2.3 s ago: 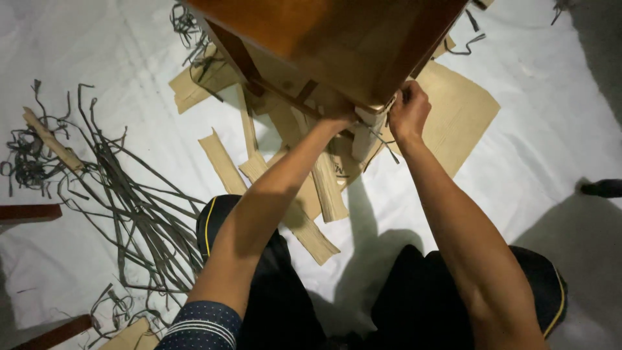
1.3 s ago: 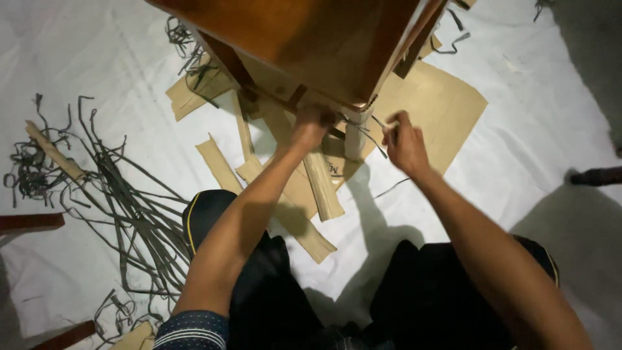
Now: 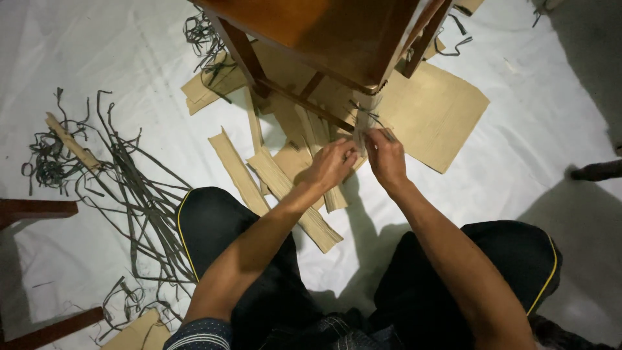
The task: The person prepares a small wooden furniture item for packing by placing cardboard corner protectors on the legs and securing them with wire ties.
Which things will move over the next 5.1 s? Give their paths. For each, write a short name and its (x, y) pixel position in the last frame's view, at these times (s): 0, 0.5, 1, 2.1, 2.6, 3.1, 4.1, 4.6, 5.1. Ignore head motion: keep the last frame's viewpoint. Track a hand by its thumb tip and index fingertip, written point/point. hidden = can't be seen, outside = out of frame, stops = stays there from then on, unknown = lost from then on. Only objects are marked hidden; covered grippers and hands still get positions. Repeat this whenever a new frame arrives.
dark grey tie strip: (362, 146) (366, 144) (368, 141) (368, 123) (369, 122) (373, 143) (371, 126) stops
left hand: (355, 155)/(355, 155) (352, 134)/(356, 128) (366, 131)/(362, 142) (333, 115)/(336, 113) (356, 127)/(354, 131) (361, 128)/(357, 128) (362, 134)/(361, 129) (351, 129)/(351, 127) (349, 124)/(343, 123)
right hand: (368, 139)/(364, 133) (367, 141)/(362, 139) (368, 140)/(368, 139) (371, 131)/(379, 122) (376, 131)/(378, 132) (361, 142)/(358, 142) (368, 132)/(364, 135) (377, 130)/(371, 134) (405, 125)/(403, 129)

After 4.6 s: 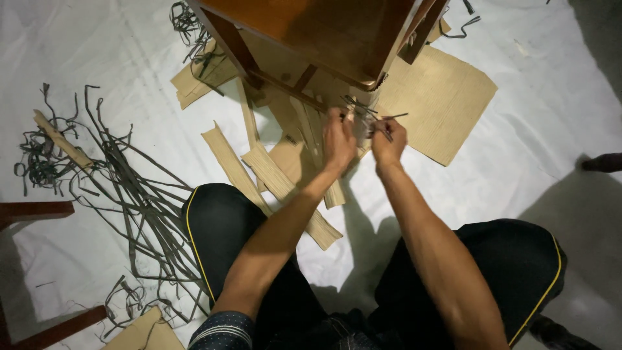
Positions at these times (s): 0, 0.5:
right hand: (377, 120)/(371, 124) (406, 114)/(405, 118)

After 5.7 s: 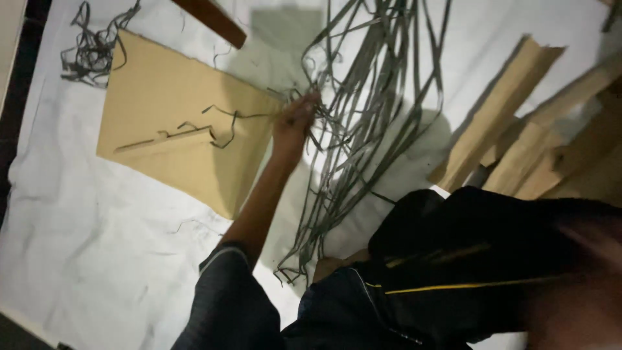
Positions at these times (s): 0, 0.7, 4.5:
small bunch of dark tie strips: (311, 100) (472, 167) (581, 155)
left hand: (311, 106)/(317, 96) (442, 199)/(464, 185) (261, 129)/(259, 132)

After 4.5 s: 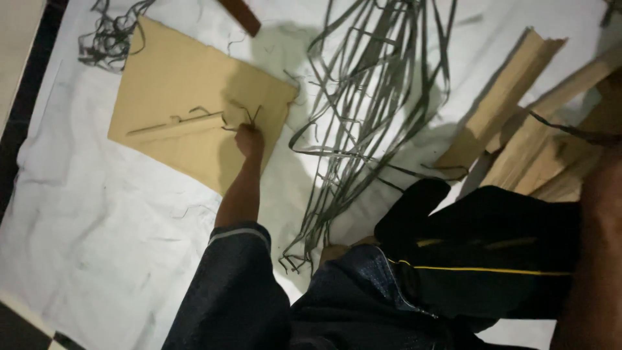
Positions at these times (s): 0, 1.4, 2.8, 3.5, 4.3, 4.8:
small bunch of dark tie strips: (564, 129) (534, 276) (561, 316) stops
dark grey tie strip: hidden hidden outside (608, 235) outside outside
left hand: (254, 127)/(252, 130) (526, 248)/(546, 232) outside outside/(613, 199) outside/(608, 227) (613, 221)/(605, 215)
right hand: (572, 147)/(584, 141) (565, 280)/(536, 263) outside (619, 265)/(604, 256) outside outside

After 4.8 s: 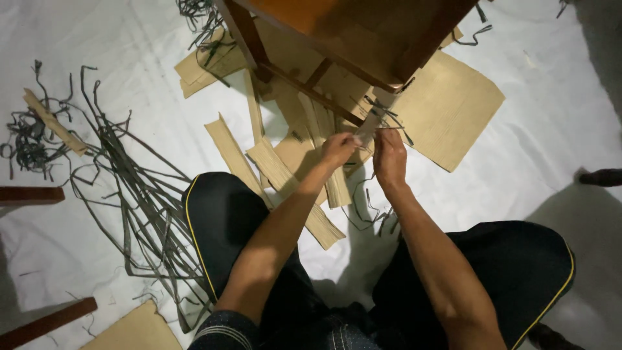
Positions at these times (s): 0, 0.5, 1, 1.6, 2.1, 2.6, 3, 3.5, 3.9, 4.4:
dark grey tie strip: (369, 137) (371, 136) (365, 130) (391, 112) (375, 124) (373, 127) (365, 128) (371, 128) (362, 137) (366, 139)
left hand: (354, 142)/(357, 141) (365, 143)/(362, 152) (350, 117)/(347, 121) (365, 109)/(361, 103) (345, 96)/(354, 94) (354, 121)/(344, 125) (341, 120)/(335, 119) (329, 101)/(334, 104) (341, 114)/(347, 120) (357, 131)/(353, 135)
right hand: (376, 134)/(374, 135) (367, 139)/(364, 130) (371, 137)/(369, 138) (404, 116)/(407, 112) (388, 113)/(386, 113) (384, 126)/(383, 133) (389, 136)/(386, 142) (388, 150)/(377, 151) (363, 152)/(361, 153) (362, 148)/(361, 147)

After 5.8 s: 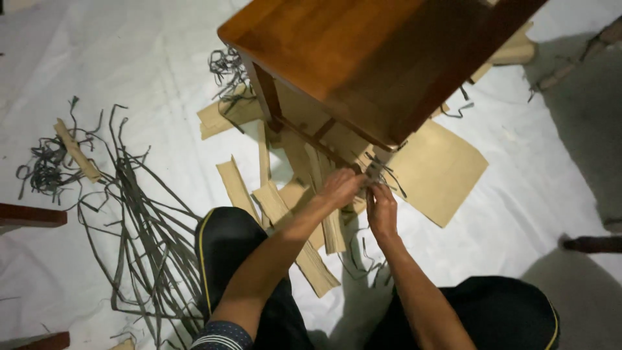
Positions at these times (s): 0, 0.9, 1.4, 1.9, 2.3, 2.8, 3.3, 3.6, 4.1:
left hand: (359, 186)/(360, 181) (347, 174)/(349, 175) (349, 170)/(348, 171) (344, 170)/(347, 168) (353, 174)/(346, 175) (357, 184)/(353, 186) (360, 181)/(357, 180) (363, 182)/(361, 183) (366, 184)/(365, 190)
right hand: (368, 191)/(366, 187) (377, 188)/(376, 188) (389, 189)/(387, 189) (366, 188)/(368, 195) (368, 189)/(369, 193) (375, 188)/(374, 190) (378, 187)/(375, 187) (372, 190)/(370, 193) (372, 185)/(373, 188)

